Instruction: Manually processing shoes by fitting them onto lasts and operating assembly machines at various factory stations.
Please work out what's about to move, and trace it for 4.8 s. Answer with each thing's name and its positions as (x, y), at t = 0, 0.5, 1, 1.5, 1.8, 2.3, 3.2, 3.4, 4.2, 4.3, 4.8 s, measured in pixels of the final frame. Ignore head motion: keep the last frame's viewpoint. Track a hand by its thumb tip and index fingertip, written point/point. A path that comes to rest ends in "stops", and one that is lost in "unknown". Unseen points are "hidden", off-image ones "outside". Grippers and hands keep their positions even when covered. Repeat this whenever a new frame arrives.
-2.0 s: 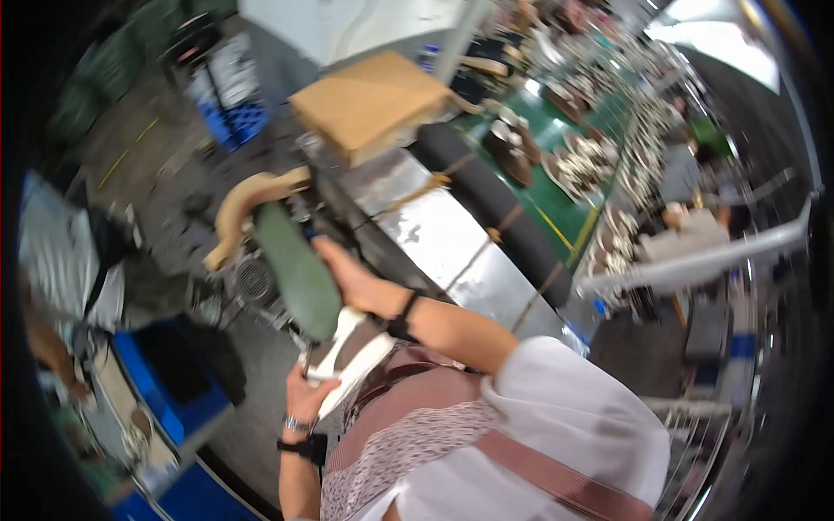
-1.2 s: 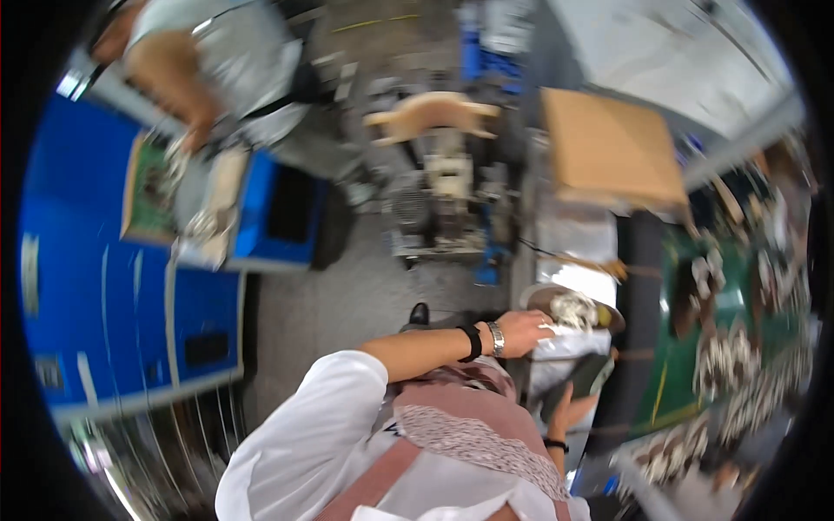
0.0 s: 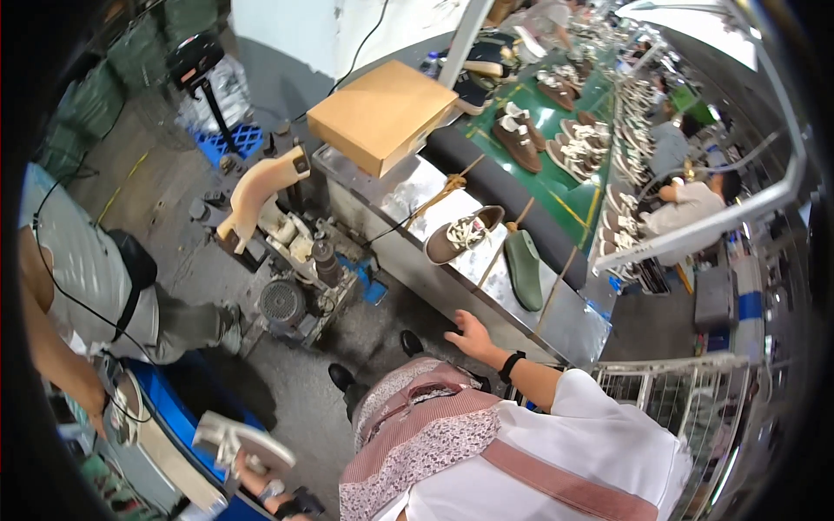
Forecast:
brown sneaker with white stripes: (464, 234) (464, 234) (464, 234) (464, 234) (464, 234) (464, 234) (464, 234) (464, 234) (574, 195) (577, 204) (569, 196)
green shoe last: (524, 268) (524, 268) (524, 268) (524, 268) (524, 268) (524, 268) (524, 268) (524, 268) (524, 268) (524, 268) (533, 318)
brown sneaker with white stripes: (244, 445) (405, 288) (349, 248) (363, 251) (358, 264) (369, 295) (465, 281) (446, 267) (558, 206) (567, 215) (566, 205)
green shoe last: hidden (351, 263) hidden hidden hidden hidden (533, 250) (523, 252) (525, 283) (529, 283) (527, 292)
left hand: (238, 463)/(237, 457) (381, 293)/(389, 282) (330, 260)/(350, 237) (350, 276)/(386, 268) (315, 268)/(339, 235) (328, 299)/(360, 271) (463, 284)/(446, 253) (446, 265)/(437, 243) (554, 201)/(571, 182) (554, 212)/(565, 195) (512, 289)/(497, 290)
right hand: (441, 335)/(450, 310) (398, 267)/(389, 225) (311, 257)/(309, 200) (335, 258)/(332, 213) (327, 276)/(327, 226) (369, 294)/(367, 243) (535, 266)/(562, 242) (522, 276)/(541, 255) (504, 295)/(503, 290) (513, 304)/(515, 297) (511, 307)/(516, 326)

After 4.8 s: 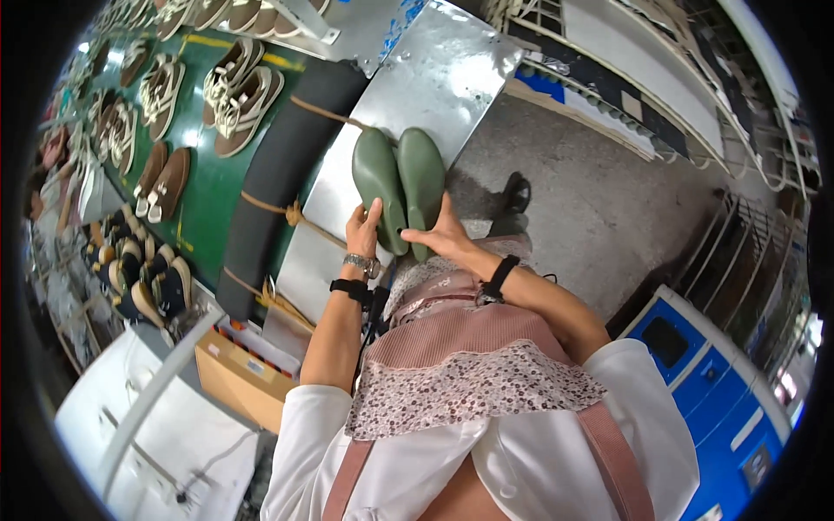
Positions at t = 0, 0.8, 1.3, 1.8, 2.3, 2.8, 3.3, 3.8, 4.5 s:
green shoe last: (421, 185) (565, 134) (529, 75) hidden hidden hidden hidden hidden hidden
green shoe last: (379, 186) (543, 130) (500, 65) hidden hidden hidden hidden hidden hidden
brown sneaker with white stripes: (521, 477) (521, 477) (521, 477) (521, 477) (521, 477) (562, 435) (540, 438) (416, 406) (375, 409)
green shoe last: hidden hidden hidden hidden hidden (587, 442) (530, 449) (410, 444) hidden
left hand: (377, 200)/(379, 203) (540, 152)/(516, 135) (510, 72)/(494, 55) (518, 147)/(508, 135) (541, 343)/(530, 348) (575, 434)/(566, 449) (549, 440)/(539, 449) (449, 411)/(414, 444) (405, 397)/(394, 417)
right hand: (405, 233)/(432, 188) (559, 155)/(561, 140) (521, 70)/(521, 62) (516, 110)/(521, 94) (521, 214)/(509, 211) (507, 291)/(495, 286) (491, 364)/(489, 349) (416, 430)/(372, 433) (392, 435)/(366, 466)

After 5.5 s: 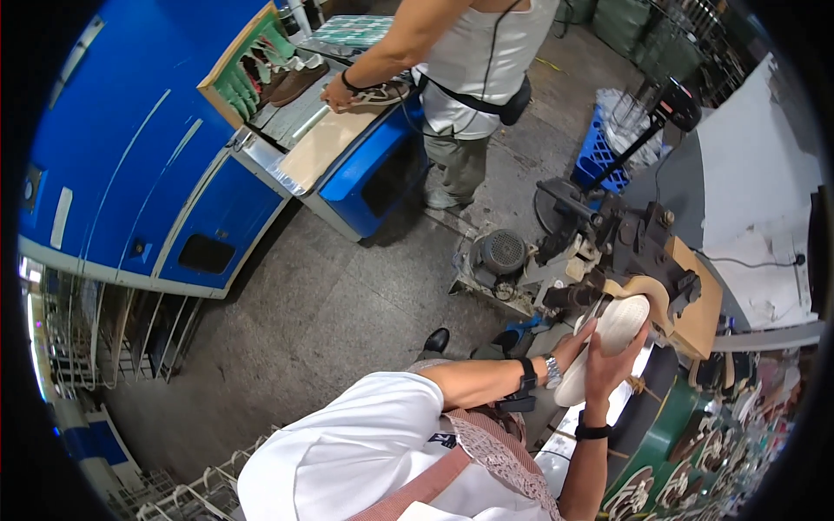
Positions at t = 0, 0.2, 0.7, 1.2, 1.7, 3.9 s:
brown sneaker with white stripes: (602, 346) (559, 364) (586, 392) (603, 410) stops
green shoe last: hidden (602, 307) (603, 353) (550, 479) hidden hidden
brown sneaker with white stripes: (378, 92) (378, 92) (378, 92) (378, 92) (378, 92) (293, 256)
green shoe last: hidden hidden hidden hidden (332, 135) (281, 230)
pair of brown suede shoes: (294, 81) (294, 81) (294, 81) (294, 81) (294, 81) (387, 155)
left hand: (595, 322)/(596, 338) (559, 359)/(554, 343) (524, 363)/(531, 345) (540, 389)/(558, 380) (372, 291)/(369, 277) (304, 265)/(297, 259)
right hand: (598, 339)/(646, 325) (596, 374)/(614, 361) (607, 380)/(614, 343) (547, 477)/(557, 492) (486, 246)/(493, 224) (354, 150)/(360, 131)

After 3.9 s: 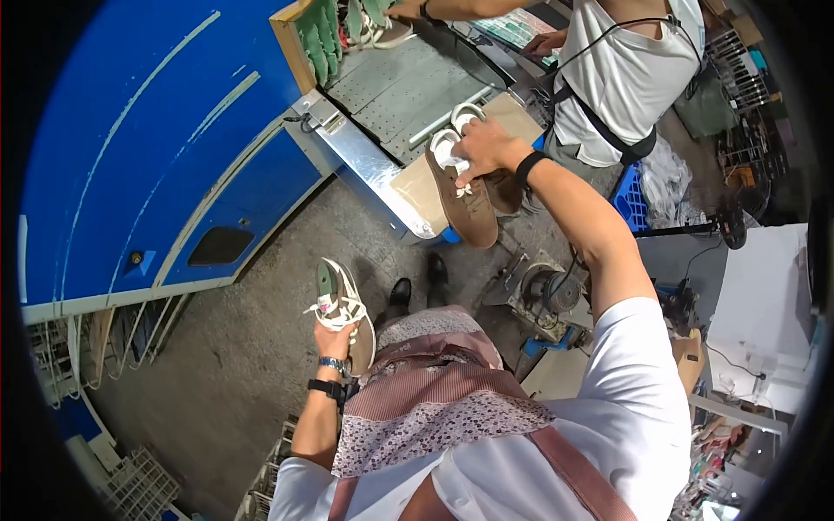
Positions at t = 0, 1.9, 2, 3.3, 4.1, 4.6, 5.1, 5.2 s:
brown sneaker with white stripes: (594, 442) (594, 442) (594, 442) (594, 442) (594, 442) (594, 442) (607, 430) (608, 430)
brown sneaker with white stripes: (343, 313) (616, 448) (616, 448) (643, 406) (581, 440) (576, 453) (585, 446) (586, 444)
green shoe last: (328, 277) (637, 421) (639, 420) hidden (644, 400) (652, 465) (561, 505) (561, 509)
pair of brown suede shoes: (472, 182) (642, 452) stops
left hand: (355, 321)/(340, 308) (600, 456)/(602, 443) (602, 454)/(602, 443) (644, 387)/(650, 398) (582, 444)/(583, 424) (578, 458)/(585, 440) (590, 452)/(598, 445) (593, 451)/(600, 444)
right hand: (462, 187)/(465, 155) (631, 448)/(634, 430) (628, 448)/(631, 429) (653, 399)/(676, 390) (654, 402)/(643, 390) (631, 482)/(649, 472) (545, 510)/(556, 515) (552, 510)/(561, 514)

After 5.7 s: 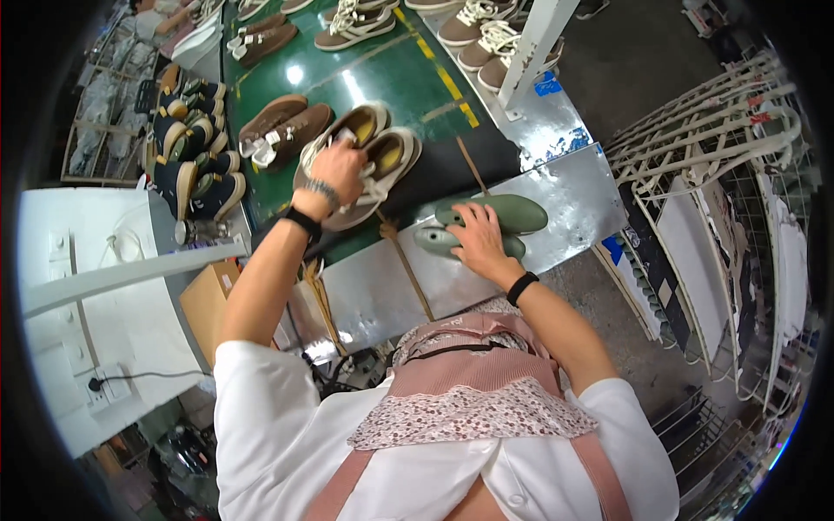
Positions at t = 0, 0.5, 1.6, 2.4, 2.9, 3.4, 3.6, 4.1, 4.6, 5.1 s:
brown sneaker with white stripes: (339, 143) (383, 85) stops
green shoe last: (456, 242) (497, 266) (623, 267) hidden hidden hidden hidden hidden hidden hidden
brown sneaker with white stripes: (374, 176) (367, 58) stops
green shoe last: (495, 214) (492, 216) (606, 243) hidden hidden hidden hidden hidden hidden hidden
brown sneaker with white stripes: outside outside outside outside outside outside outside (409, 444) (341, 426) (355, 432)
green shoe last: hidden hidden hidden hidden outside outside outside (373, 487) hidden hidden
left hand: (349, 178)/(357, 162) (464, 226)/(454, 220) (599, 257)/(588, 240) (561, 300)/(551, 288) (490, 475)/(479, 480) outside outside (424, 459)/(387, 465) (372, 437)/(339, 461) (377, 435)/(369, 428)
right hand: (454, 250)/(451, 233) (483, 279)/(506, 278) (621, 263)/(625, 256) (579, 301)/(586, 283) (547, 353)/(539, 344) (512, 386)/(505, 375) (489, 387)/(488, 368) (388, 450)/(360, 429) (339, 463)/(293, 460) (351, 460)/(309, 455)

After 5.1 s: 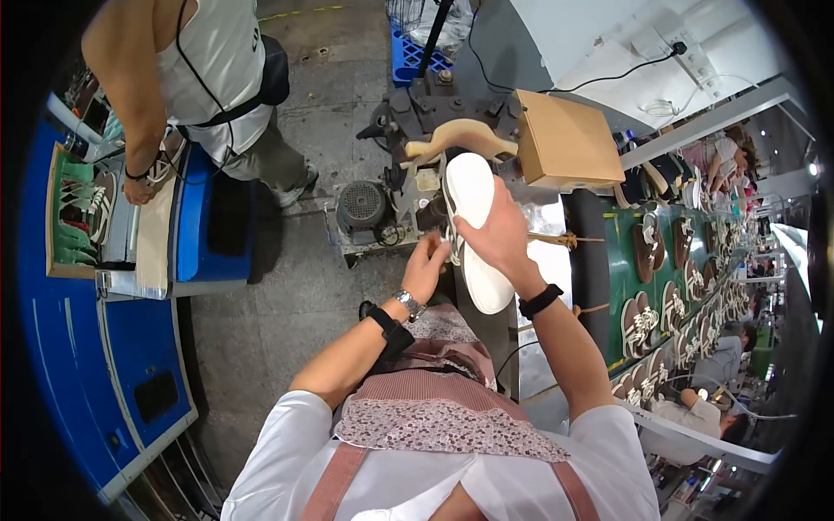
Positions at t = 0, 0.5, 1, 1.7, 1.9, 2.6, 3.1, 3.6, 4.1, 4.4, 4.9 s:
brown sneaker with white stripes: (476, 232) (484, 235) (468, 256) (456, 309) (554, 259) hidden hidden hidden hidden hidden (526, 316)
green shoe last: hidden hidden hidden (563, 244) (584, 289) hidden hidden hidden hidden hidden (550, 381)
brown sneaker with white stripes: (164, 159) (164, 159) (164, 159) (164, 159) (164, 159) (164, 159) (164, 159) (162, 223) (221, 282) (271, 322) (401, 344)
left hand: (447, 248)/(438, 231) (451, 223)/(482, 222) (423, 236)/(451, 242) (424, 325)/(409, 283) (517, 282)/(510, 261) (372, 331)/(361, 322) (332, 419)/(328, 421) (356, 436)/(366, 440) (303, 436)/(305, 437) (260, 399)/(258, 392) (375, 347)/(395, 337)
right hand: (464, 219)/(499, 175) (468, 220)/(507, 182) (497, 254)/(486, 243) (509, 274)/(512, 222) (562, 305)/(591, 292) (477, 229)/(487, 205) (216, 247)/(196, 218) (172, 233)/(164, 212) (220, 294)/(217, 269) (272, 323)/(273, 311) (427, 337)/(415, 311)

